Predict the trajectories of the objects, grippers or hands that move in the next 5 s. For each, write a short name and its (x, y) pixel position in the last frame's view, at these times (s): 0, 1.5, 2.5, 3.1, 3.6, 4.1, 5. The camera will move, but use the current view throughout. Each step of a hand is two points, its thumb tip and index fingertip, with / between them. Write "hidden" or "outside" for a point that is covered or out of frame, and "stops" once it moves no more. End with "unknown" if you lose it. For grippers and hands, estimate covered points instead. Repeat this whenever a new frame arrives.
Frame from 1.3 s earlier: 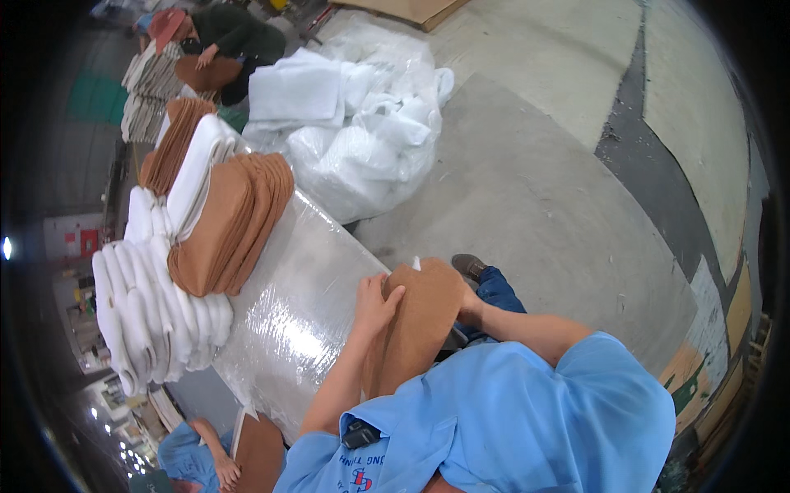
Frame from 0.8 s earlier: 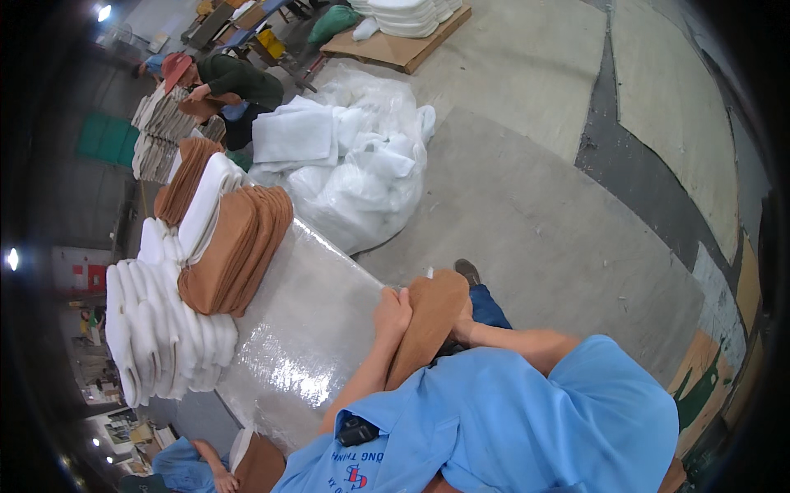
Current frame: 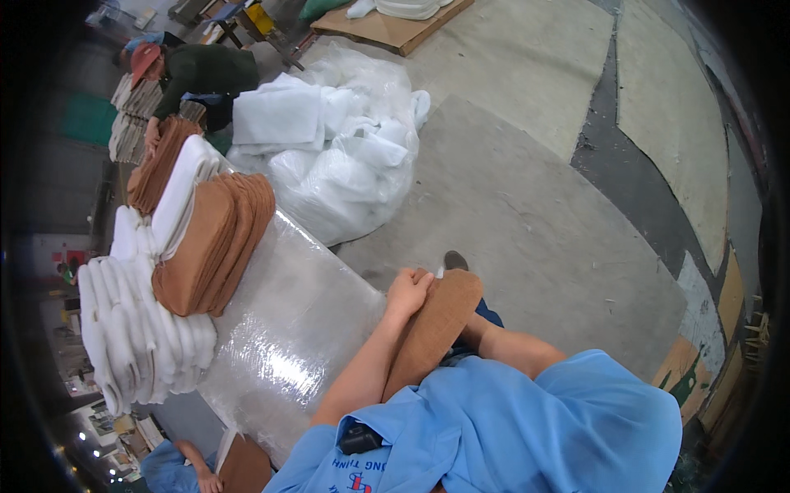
brown cushion cover with white padded insert: (431, 333) (429, 341) (445, 347) (465, 331) (463, 329) (443, 345) (414, 334)
left hand: (428, 274)/(418, 276) (425, 275)/(424, 288) (459, 301)/(465, 301) (450, 278)/(455, 285) (441, 276)/(446, 284) (431, 279)/(430, 287) (429, 352)/(405, 299)
right hand: (453, 280)/(437, 280) (446, 294)/(436, 303) (445, 283)/(436, 290) (435, 268)/(435, 272) (437, 272)/(439, 272) (438, 293)/(440, 287) (439, 267)/(419, 284)

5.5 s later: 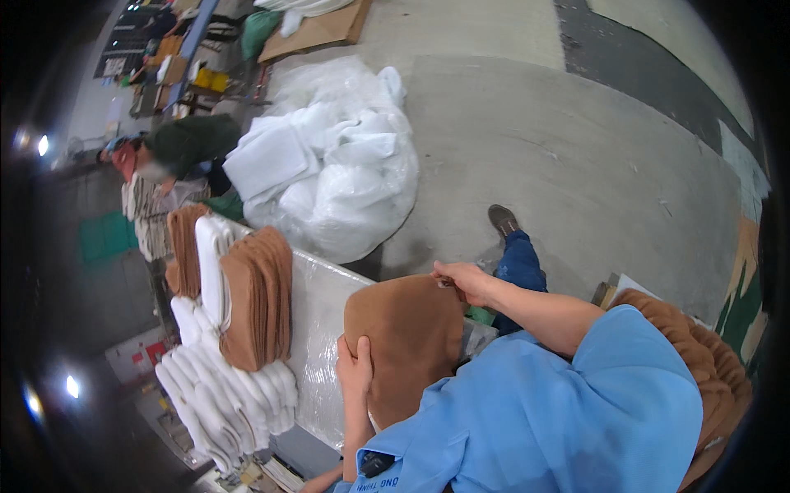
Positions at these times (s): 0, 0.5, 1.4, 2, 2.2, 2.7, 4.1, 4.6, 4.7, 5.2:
brown cushion cover with white padded insert: (404, 349) (379, 364) (381, 373) (366, 357) (366, 360) (370, 348) (376, 352) (374, 372) (365, 369) (374, 379)
left hand: (366, 338)/(356, 333) (335, 328)/(356, 314) (320, 370)/(325, 350) (279, 348)/(288, 334) (283, 350)/(294, 331) (282, 346)/(285, 326) (281, 350)/(289, 325) (283, 369)/(283, 351) (295, 373)/(294, 356) (323, 386)/(331, 371)
right hand: (436, 265)/(428, 278) (355, 330)/(339, 304) (306, 369)/(302, 364) (286, 356)/(282, 355) (279, 344)/(277, 343) (290, 358)/(292, 353) (295, 345)/(295, 342) (303, 372)/(305, 373) (306, 363)/(306, 362) (345, 382)/(309, 389)

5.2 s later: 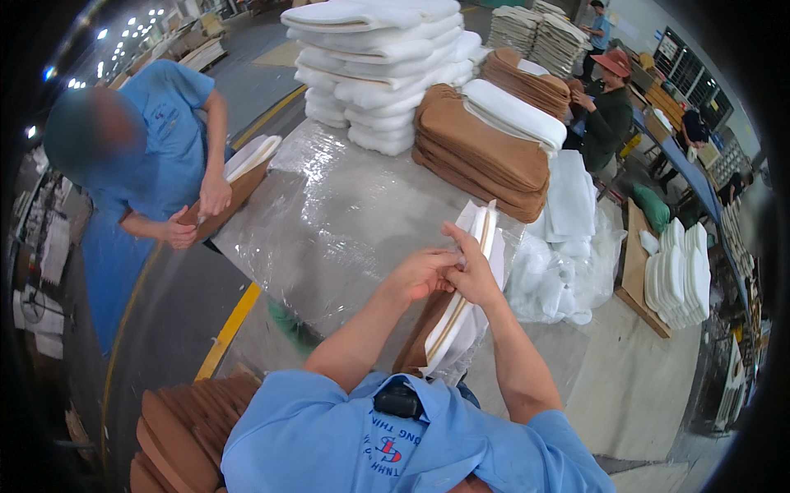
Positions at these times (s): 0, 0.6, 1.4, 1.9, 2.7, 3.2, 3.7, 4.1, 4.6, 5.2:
brown cushion cover with white padded insert: (454, 308) (440, 309) (453, 294) (451, 301) (464, 303) (487, 305) (475, 307) (473, 373) (451, 371) (448, 377)
left hand: (455, 248)/(464, 259) (369, 278)/(375, 277) (296, 310)/(294, 300) (347, 288)/(343, 275) (467, 246)/(466, 231) (456, 253)/(469, 253) (483, 295)/(477, 267) (484, 389)/(500, 359) (513, 348)/(501, 348) (490, 360)/(484, 351)
right hand: (448, 270)/(450, 226) (432, 290)/(438, 227) (428, 284)/(430, 245) (435, 265)/(434, 254) (492, 208)/(486, 205) (556, 252)/(548, 249) (528, 339)/(521, 334) (493, 378)/(491, 368) (488, 373)/(489, 360) (487, 380)/(490, 366)

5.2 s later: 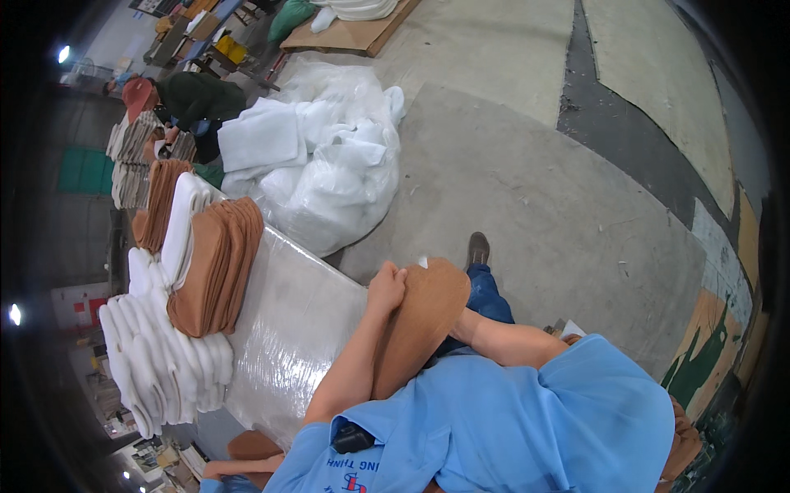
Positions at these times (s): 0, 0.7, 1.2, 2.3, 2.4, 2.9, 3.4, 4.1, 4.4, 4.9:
brown cushion cover with white padded insert: (417, 327) (435, 324) (415, 326) (409, 337) (408, 337) (328, 293) (390, 257) (364, 297) (369, 305) (402, 320)
left hand: (404, 270)/(395, 275) (404, 255)/(402, 253) (395, 310)/(387, 313) (315, 361)/(315, 359) (332, 398)/(333, 398) (310, 325)/(299, 310) (318, 259)/(336, 251) (387, 281)/(394, 285) (373, 292)/(375, 290) (371, 302)/(378, 305)
right hand: (422, 281)/(406, 277) (412, 261)/(402, 263) (426, 263)/(416, 266) (390, 306)/(394, 289) (388, 307)/(393, 293) (349, 269)/(344, 275) (388, 257)/(372, 264) (376, 284)/(359, 287) (377, 294)/(359, 299) (414, 290)/(396, 294)

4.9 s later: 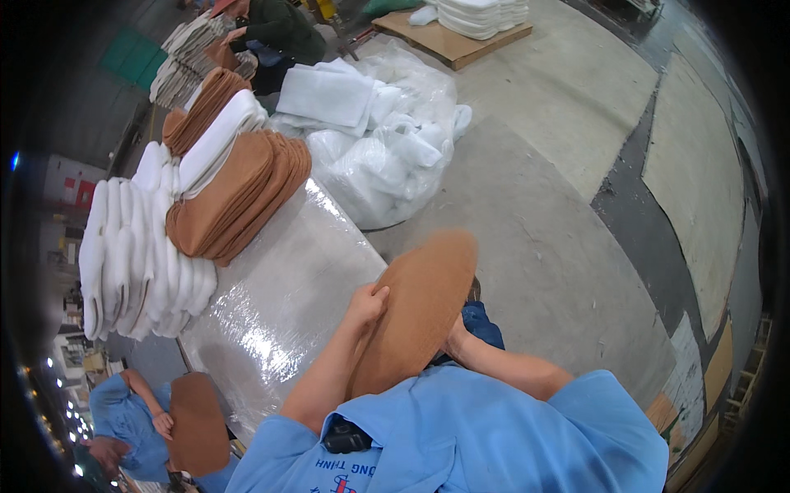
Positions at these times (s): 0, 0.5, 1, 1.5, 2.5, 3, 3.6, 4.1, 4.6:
brown cushion cover with white padded insert: (413, 314) (434, 298) (444, 295) (427, 309) (436, 301) (426, 301) (428, 293) (425, 278) (421, 271)
left hand: (389, 287)/(391, 293) (396, 274)/(393, 286) (397, 274)/(396, 287) (394, 283)/(391, 294) (398, 270)/(392, 275) (386, 304)/(387, 319) (377, 297)/(382, 311) (375, 294)/(379, 305) (372, 292)/(377, 304)
right hand: (440, 290)/(419, 288) (451, 261)/(437, 267) unknown

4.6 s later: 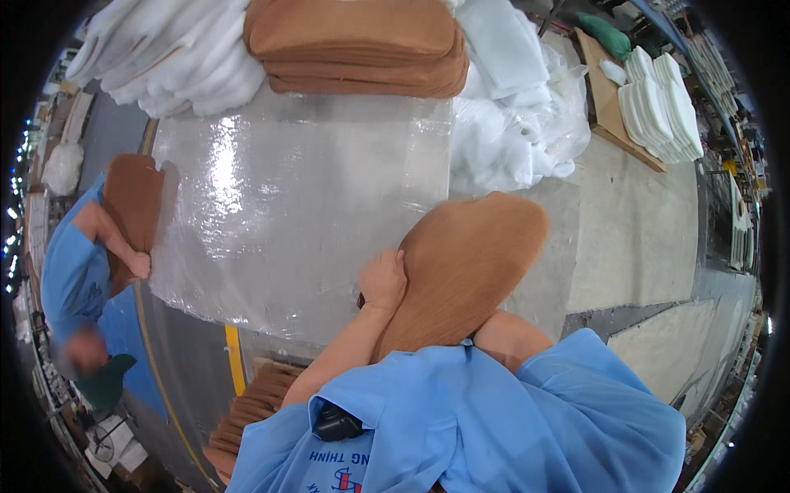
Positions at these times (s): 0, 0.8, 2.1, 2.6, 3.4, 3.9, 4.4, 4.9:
brown cushion cover with white padded insert: (457, 275) (464, 252) (476, 209) (395, 301) (403, 295) (406, 309) (402, 304) (398, 295)
left hand: (401, 251)/(392, 263) (415, 239)/(405, 250) (402, 224)/(391, 195) (394, 249)/(378, 249) (397, 266)/(390, 256) (395, 259)/(385, 261) (378, 260)/(363, 265) (371, 268)/(360, 266)

